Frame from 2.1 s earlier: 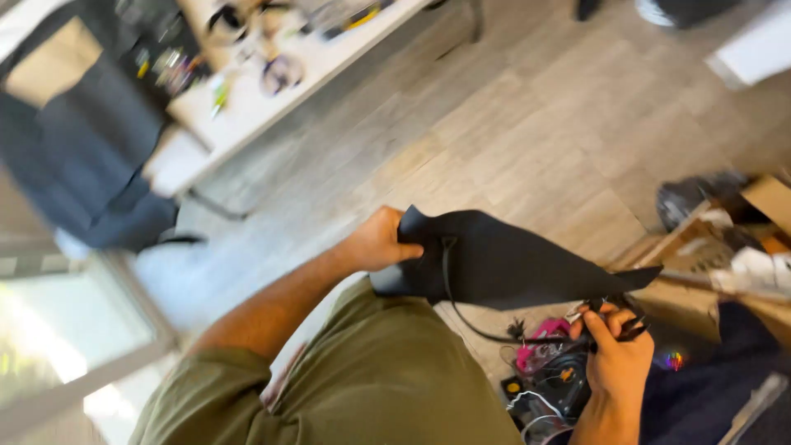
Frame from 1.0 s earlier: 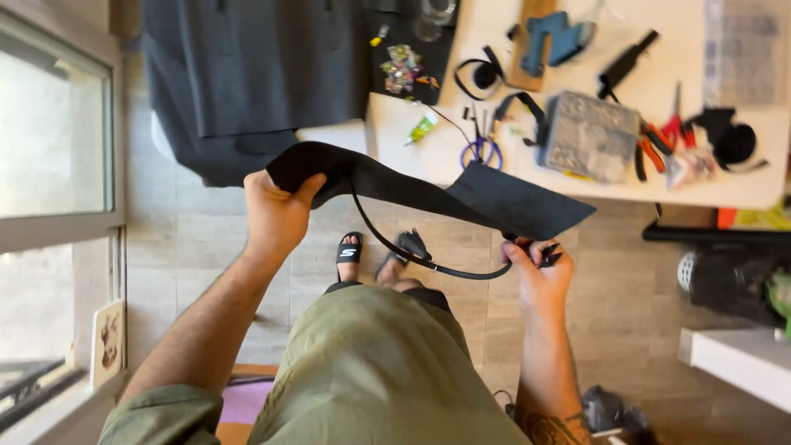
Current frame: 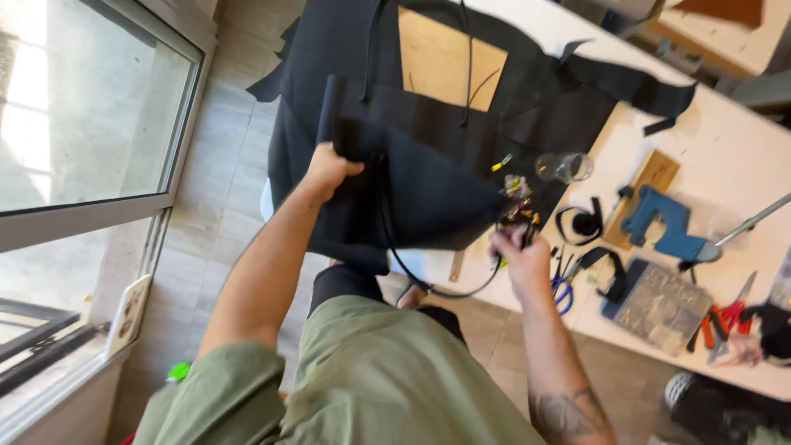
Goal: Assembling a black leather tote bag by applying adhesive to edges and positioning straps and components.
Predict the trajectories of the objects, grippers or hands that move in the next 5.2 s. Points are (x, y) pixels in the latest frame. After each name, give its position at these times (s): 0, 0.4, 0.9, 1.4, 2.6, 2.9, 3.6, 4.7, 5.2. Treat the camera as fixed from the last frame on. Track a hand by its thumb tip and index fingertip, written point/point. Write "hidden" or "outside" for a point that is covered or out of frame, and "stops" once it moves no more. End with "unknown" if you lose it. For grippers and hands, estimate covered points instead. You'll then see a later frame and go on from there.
black leather bag panel with strap: (408, 198) (414, 162) (421, 171) (495, 190) (526, 137) (493, 153) (536, 133) (458, 156) (449, 161)
black leather tassel with ring: (436, 310) (397, 277) (409, 265) (510, 69) (525, 99) (529, 99) (502, 134) (478, 176) (460, 193)
small black thread snips: (529, 231) (508, 192) (521, 199) (532, 254) (529, 163) (530, 148) hidden hidden (473, 171)
left hand: (364, 168)/(354, 151) (397, 226)/(403, 224) (412, 246)/(410, 249) (486, 109)/(492, 101) (496, 65)/(486, 67) (500, 76)/(491, 75) (509, 71)/(501, 71) (501, 59)/(459, 48) outside
right hand: (492, 235)/(515, 249) (474, 197)/(493, 204) (492, 199)/(508, 210) (508, 245)/(509, 254) (506, 162)/(519, 170) (514, 139)/(517, 149) (495, 164)/(486, 173) (477, 181)/(490, 166) (474, 181)/(475, 167)

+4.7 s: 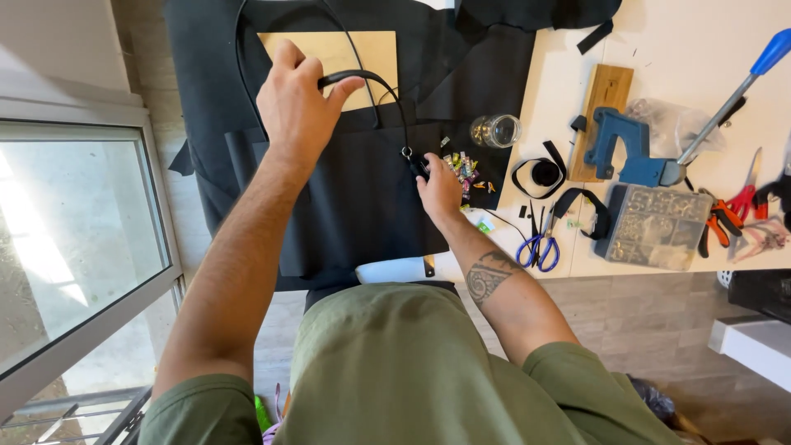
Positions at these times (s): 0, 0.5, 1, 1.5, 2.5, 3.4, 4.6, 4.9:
black leather tassel with ring: (419, 169) (409, 192) (407, 191) (411, 185) (409, 198) (408, 192) (432, 200) (414, 173)
small black thread snips: hidden (411, 168) (409, 170) (410, 167) (444, 243) (451, 269) (498, 304) (503, 313)
left hand: (363, 77)/(312, 88) (320, 14)/(305, 18) unknown
right hand: (419, 177)/(426, 157) (416, 177)/(413, 162) (413, 180)/(413, 164) (409, 185)/(408, 156) (434, 245)/(436, 230) (438, 265)/(438, 257) (482, 301)/(484, 296) (489, 309)/(488, 305)

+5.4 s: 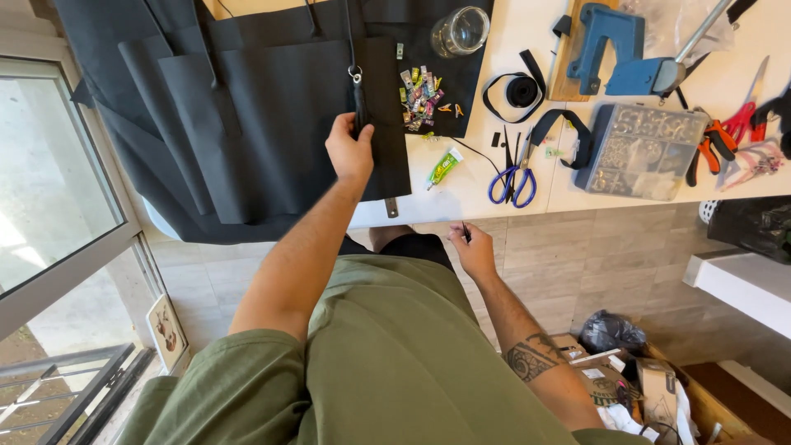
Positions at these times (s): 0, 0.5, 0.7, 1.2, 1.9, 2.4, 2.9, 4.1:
black leather tassel with ring: (358, 105) (357, 137) stops
small black thread snips: (466, 232) (438, 219) (400, 162) (370, 146) (474, 197) (457, 182) (466, 191) (466, 191)
left hand: (371, 129)/(359, 118) (361, 215)/(354, 205) (324, 226)/(319, 222) (280, 248)/(275, 241) (256, 229)/(252, 225) (253, 242)/(245, 233) (268, 208)/(248, 181) (458, 126)/(453, 82)
right hand: (451, 233)/(452, 228) (424, 219)/(425, 211) (382, 181)/(394, 151) (361, 158)/(376, 117) (466, 200)/(480, 190) (449, 183)/(464, 175) (400, 157)/(409, 144) (514, 240)/(511, 235)

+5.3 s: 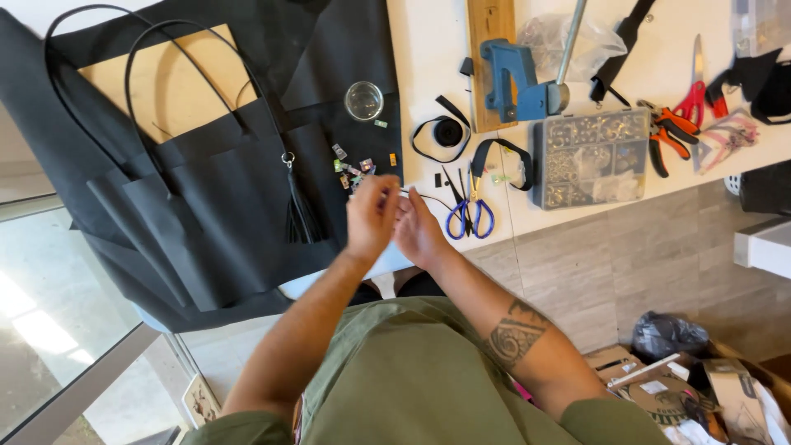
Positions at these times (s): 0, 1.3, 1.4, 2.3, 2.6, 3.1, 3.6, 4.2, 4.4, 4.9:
bunch of colorful sewing clips: (358, 176) (367, 108) stops
left hand: (394, 184)/(395, 177) (338, 206)/(337, 204) (342, 207)/(340, 204) (378, 174)/(375, 173) (349, 141)/(344, 143) (350, 60)/(354, 69) (345, 87)/(357, 87) (381, 199)/(384, 174) (379, 191)/(380, 188) (376, 194)/(372, 201)
right hand: (407, 187)/(383, 196) (372, 53)/(371, 76) (370, 57)/(367, 80) (385, 133)/(393, 128) (374, 108)/(379, 100) (416, 173)/(411, 171) (407, 171)/(406, 164) (379, 110)/(383, 104) (394, 164)/(398, 160) (414, 196)/(418, 187)

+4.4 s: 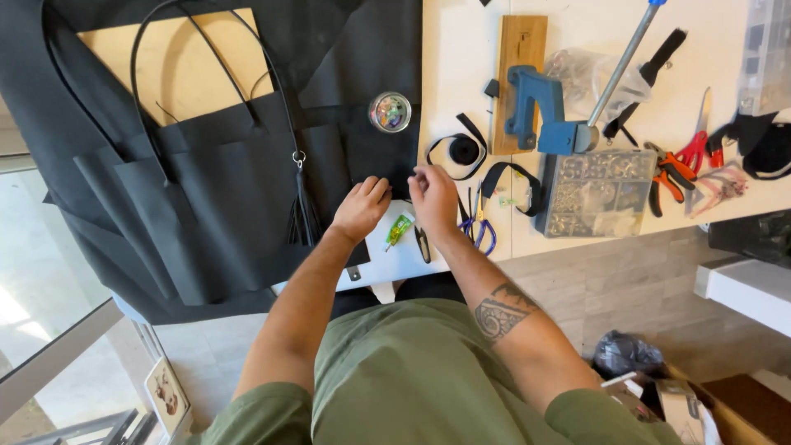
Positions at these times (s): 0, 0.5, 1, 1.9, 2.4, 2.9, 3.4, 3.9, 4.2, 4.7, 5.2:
small green sewing clips: (506, 201) (506, 201) hidden hidden hidden hidden hidden hidden hidden hidden (542, 227)
left hand: (387, 198)/(388, 196) (385, 202)/(380, 209) (385, 206)/(380, 214) (381, 111)/(394, 114) (374, 94)/(367, 101) (455, 203)/(457, 199) (484, 186)/(494, 179) (507, 195)/(506, 197) (507, 197)/(504, 202) (506, 194)/(501, 201) (519, 188)/(516, 195)
right hand: (410, 177)/(415, 174) (423, 209)/(428, 201) (501, 204)/(507, 197) (504, 207)/(504, 201) (402, 118)/(405, 117) (516, 207)/(529, 194) (520, 204)/(526, 197) (523, 190)/(524, 183) (517, 180)/(516, 178) (524, 198)/(528, 192) (533, 226)/(537, 220)

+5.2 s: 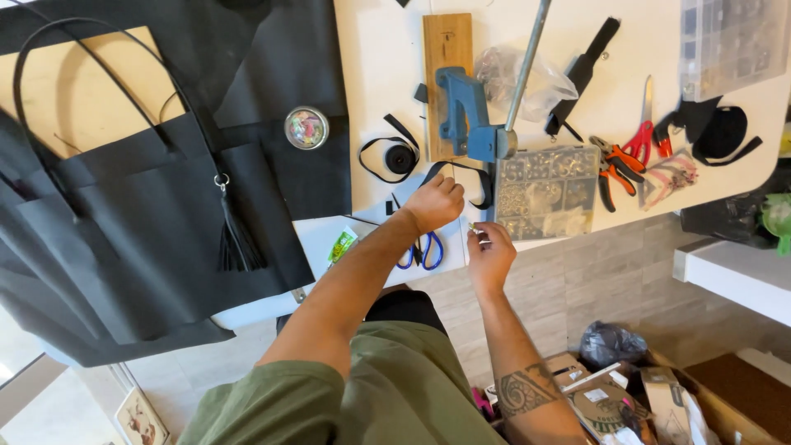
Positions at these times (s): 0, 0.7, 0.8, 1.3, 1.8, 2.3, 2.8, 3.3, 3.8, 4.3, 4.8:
clear glass jar: (307, 129) (307, 129) (296, 122) (371, 236) (617, 174) (634, 103) (624, 122) (624, 122) hidden hidden hidden
bunch of colorful sewing clips: (307, 130) (307, 130) (297, 123) (367, 236) (606, 162) (613, 106) (603, 125) (603, 125) hidden hidden hidden
green glue tube: (342, 245) (342, 245) (342, 245) (342, 245) (342, 245) (342, 245) (342, 245) (362, 274) (350, 350) outside outside
left hand: (454, 194)/(452, 201) (293, 142)/(279, 115) (308, 150)/(264, 97) (359, 240)/(365, 201) (373, 279)/(368, 256) (321, 338)/(310, 329) (337, 262)/(311, 238) (348, 279)/(349, 270) (344, 384)/(319, 388) outside outside
right hand: (472, 231)/(475, 225) (313, 131)/(309, 119) (303, 123)/(300, 110) (355, 260)/(392, 212) (592, 177)/(630, 167) (625, 93)/(675, 93) (469, 229)/(471, 226) (398, 291)/(397, 274) (367, 330)/(375, 328) outside outside

